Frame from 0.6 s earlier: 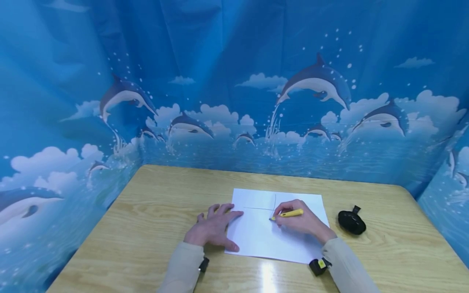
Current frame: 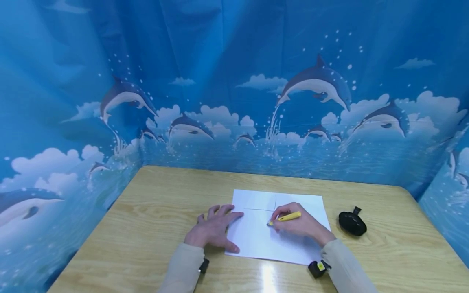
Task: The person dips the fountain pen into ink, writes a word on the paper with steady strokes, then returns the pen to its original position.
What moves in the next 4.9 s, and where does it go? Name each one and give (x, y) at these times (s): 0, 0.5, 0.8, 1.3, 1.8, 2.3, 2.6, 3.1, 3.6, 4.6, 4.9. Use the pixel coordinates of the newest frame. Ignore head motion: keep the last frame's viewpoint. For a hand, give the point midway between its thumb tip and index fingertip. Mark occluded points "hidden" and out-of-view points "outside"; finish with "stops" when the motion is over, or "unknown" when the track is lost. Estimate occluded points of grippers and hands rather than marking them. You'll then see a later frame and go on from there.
yellow fountain pen: (286, 217) (284, 220) (284, 219) (283, 221) (279, 224) (276, 226) (275, 227) (270, 229) (275, 224) (291, 212) (291, 211)
right hand: (271, 225) (269, 227) (269, 227) (268, 229) (265, 233) (261, 236) (260, 236) (256, 240) (260, 233) (278, 213) (277, 212)

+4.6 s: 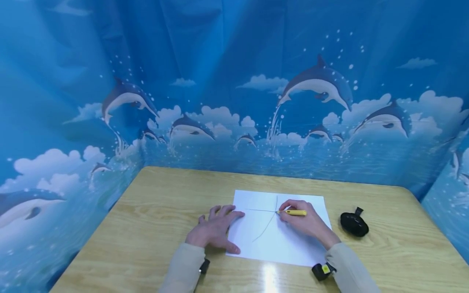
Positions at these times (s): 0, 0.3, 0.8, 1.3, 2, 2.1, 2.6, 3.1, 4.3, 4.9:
yellow fountain pen: (292, 212) (292, 212) (292, 212) (293, 213) (294, 215) (294, 215) (295, 217) (296, 218) (299, 223) (301, 226)
right hand: (279, 214) (279, 213) (279, 213) (280, 213) (280, 216) (281, 217) (281, 218) (282, 220) (285, 226) (286, 228)

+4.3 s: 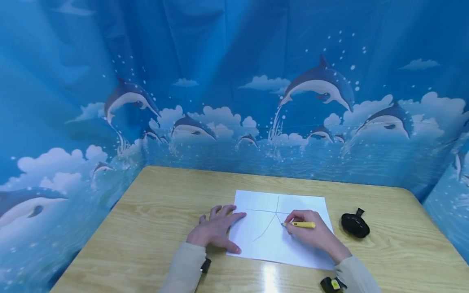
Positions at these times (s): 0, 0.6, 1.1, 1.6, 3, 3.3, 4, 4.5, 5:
yellow fountain pen: (300, 224) (301, 227) (303, 229) (304, 230) (308, 236) (310, 238) (312, 240) stops
right hand: (285, 226) (287, 229) (288, 231) (289, 232) (292, 238) (292, 241) (295, 244) stops

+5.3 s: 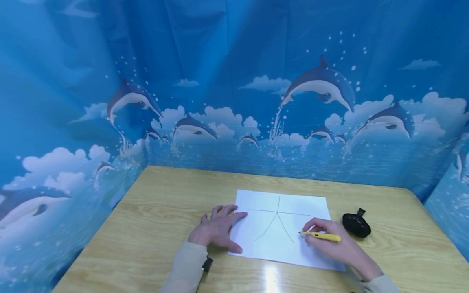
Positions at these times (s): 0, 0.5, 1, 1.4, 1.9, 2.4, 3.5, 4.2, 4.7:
yellow fountain pen: (321, 236) (331, 231) (338, 228) (348, 228) (354, 230) (366, 228) (370, 217) stops
right hand: (303, 235) (315, 225) (323, 221) (335, 223) (351, 226) (364, 228) (376, 223) stops

